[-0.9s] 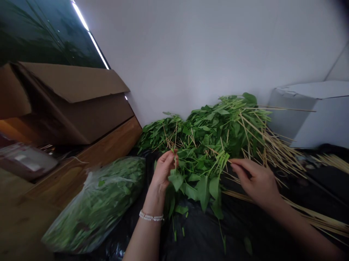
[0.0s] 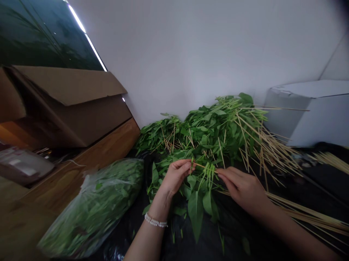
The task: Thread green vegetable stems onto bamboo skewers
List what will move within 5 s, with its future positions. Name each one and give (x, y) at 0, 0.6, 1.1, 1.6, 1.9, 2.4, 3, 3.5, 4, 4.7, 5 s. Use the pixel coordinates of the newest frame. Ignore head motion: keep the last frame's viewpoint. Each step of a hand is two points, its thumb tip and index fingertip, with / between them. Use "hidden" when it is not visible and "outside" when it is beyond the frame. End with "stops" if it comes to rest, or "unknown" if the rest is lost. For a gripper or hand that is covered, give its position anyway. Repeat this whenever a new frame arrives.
bamboo skewer with green stems: (213, 170) (212, 173) (213, 172) (233, 155) (229, 157) (227, 159) (226, 160) (222, 162) (212, 171) stops
leafy green stem: (191, 178) (194, 180) (199, 184) (213, 164) hidden hidden hidden hidden hidden hidden hidden
leafy green stem: hidden hidden hidden hidden hidden (184, 162) (186, 162) (184, 158) (190, 171) (192, 173) (193, 173)
left hand: (192, 164)/(192, 161) (196, 167)/(195, 165) (200, 168)/(201, 166) (182, 162)/(186, 159) (182, 167)/(186, 162) (182, 170)/(185, 166) (183, 164)/(185, 163) (179, 156)/(178, 150) (190, 162)/(192, 159) (193, 165)/(193, 162) (194, 165)/(193, 163)
right hand: (222, 177)/(215, 172) (221, 179)/(213, 174) (222, 178)/(215, 173) (239, 161)/(235, 158) (236, 163)/(232, 160) (234, 164)/(230, 161) (233, 165)/(229, 162) (230, 169)/(225, 165) (221, 178)/(214, 174) stops

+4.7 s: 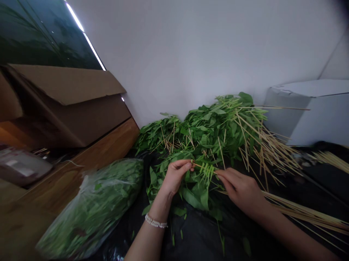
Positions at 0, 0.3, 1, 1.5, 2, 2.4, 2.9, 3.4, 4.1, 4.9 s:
bamboo skewer with green stems: (212, 171) (213, 172) (211, 174) (219, 164) (218, 166) (218, 167) (216, 167) (213, 170) (212, 172) (211, 173)
leafy green stem: (191, 173) (193, 173) (198, 180) hidden hidden hidden hidden hidden hidden hidden
leafy green stem: hidden hidden hidden hidden (183, 155) (181, 157) (175, 157) (186, 163) (191, 170) (192, 173)
left hand: (193, 164)/(193, 162) (194, 165)/(193, 163) (201, 171)/(200, 170) (182, 159)/(186, 152) (180, 164)/(182, 155) (172, 157)/(174, 154) (167, 153)/(165, 150) (185, 159)/(184, 154) (192, 164)/(191, 160) (193, 167)/(192, 167)
right hand: (221, 178)/(214, 174) (221, 179)/(214, 174) (219, 180)/(212, 176) (226, 172)/(222, 167) unknown

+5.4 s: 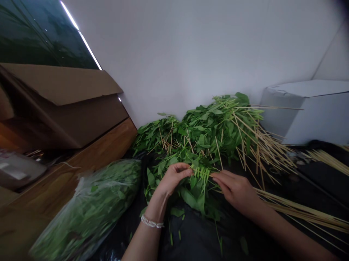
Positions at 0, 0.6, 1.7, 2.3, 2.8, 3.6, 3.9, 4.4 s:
bamboo skewer with green stems: (209, 175) (204, 159) (197, 146) (156, 135) (160, 138) stops
left hand: (195, 171)/(192, 170) (154, 151)/(167, 152) (193, 135)/(193, 138) (158, 130)/(159, 132) (154, 155)/(156, 153) (145, 200)/(150, 199) (147, 200)/(148, 198) (148, 200)/(149, 198)
right hand: (216, 180)/(210, 177) (222, 171)/(217, 171) (218, 176)/(212, 172) (214, 187)/(205, 186) unknown

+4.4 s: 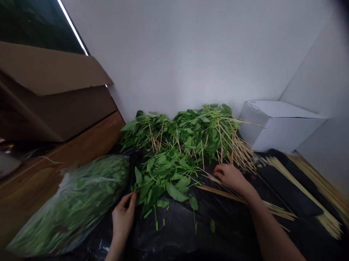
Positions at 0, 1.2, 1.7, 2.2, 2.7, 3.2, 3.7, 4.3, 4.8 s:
bamboo skewer: (219, 181) (203, 164) (198, 169) (197, 169) (190, 176) (189, 177) (188, 178) stops
leafy green stem: hidden hidden (179, 165) (170, 165) (174, 185) (174, 186) (174, 187) (175, 188) (180, 190)
left hand: (136, 195)/(136, 193) (148, 184)/(150, 181) (179, 169)/(180, 168) (160, 154)/(163, 150) (172, 173)/(173, 172) (174, 174)/(175, 173) (175, 175)/(174, 174) (177, 176)/(176, 176) (183, 180)/(182, 180)
right hand: (216, 173)/(215, 175) (208, 169)/(204, 165) (204, 174)/(200, 170) (203, 175)/(199, 169) (202, 181)/(192, 174) (200, 181)/(192, 176) (200, 182)/(191, 177) (199, 184)/(191, 179) (196, 185)/(189, 180)

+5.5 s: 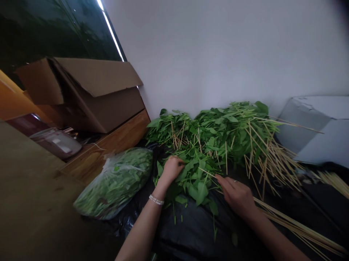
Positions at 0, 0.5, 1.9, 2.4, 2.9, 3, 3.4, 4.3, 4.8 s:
leafy green stem: hidden (183, 163) hidden (173, 171) (193, 181) (194, 182) (194, 184) (196, 189) (198, 192)

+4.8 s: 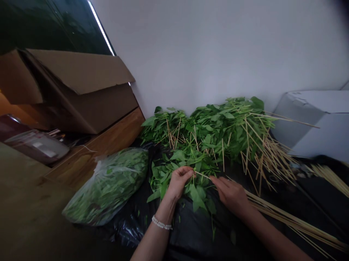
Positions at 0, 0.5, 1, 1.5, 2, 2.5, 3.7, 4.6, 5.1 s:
bamboo skewer: (208, 178) (208, 178) (208, 178) (223, 166) (223, 166) (211, 173) (210, 176) (209, 179) (219, 170)
leafy green stem: (201, 192) (203, 194) (206, 194) (215, 184) (214, 184) (207, 191) (207, 193) (207, 196) (217, 191)
leafy green stem: (195, 192) (198, 194) (202, 197) (204, 174) (203, 171) hidden hidden hidden hidden
leafy green stem: hidden hidden hidden hidden (195, 156) (192, 177) (194, 181) (197, 184) (201, 177)
left hand: (195, 172)/(193, 170) (198, 174)/(196, 173) (204, 177)/(202, 177) (187, 159)/(189, 158) (194, 156)/(196, 153) (193, 166)/(193, 164) (197, 171)/(195, 169) (201, 176)/(198, 173) (191, 163)/(192, 164)
right hand: (218, 184)/(210, 178) (218, 184)/(209, 179) (217, 185)/(209, 179) (228, 175)/(223, 167) (228, 174)/(224, 167) (220, 181)/(213, 174) (220, 182)/(211, 176) (217, 184)/(210, 181) (225, 177)/(219, 171)

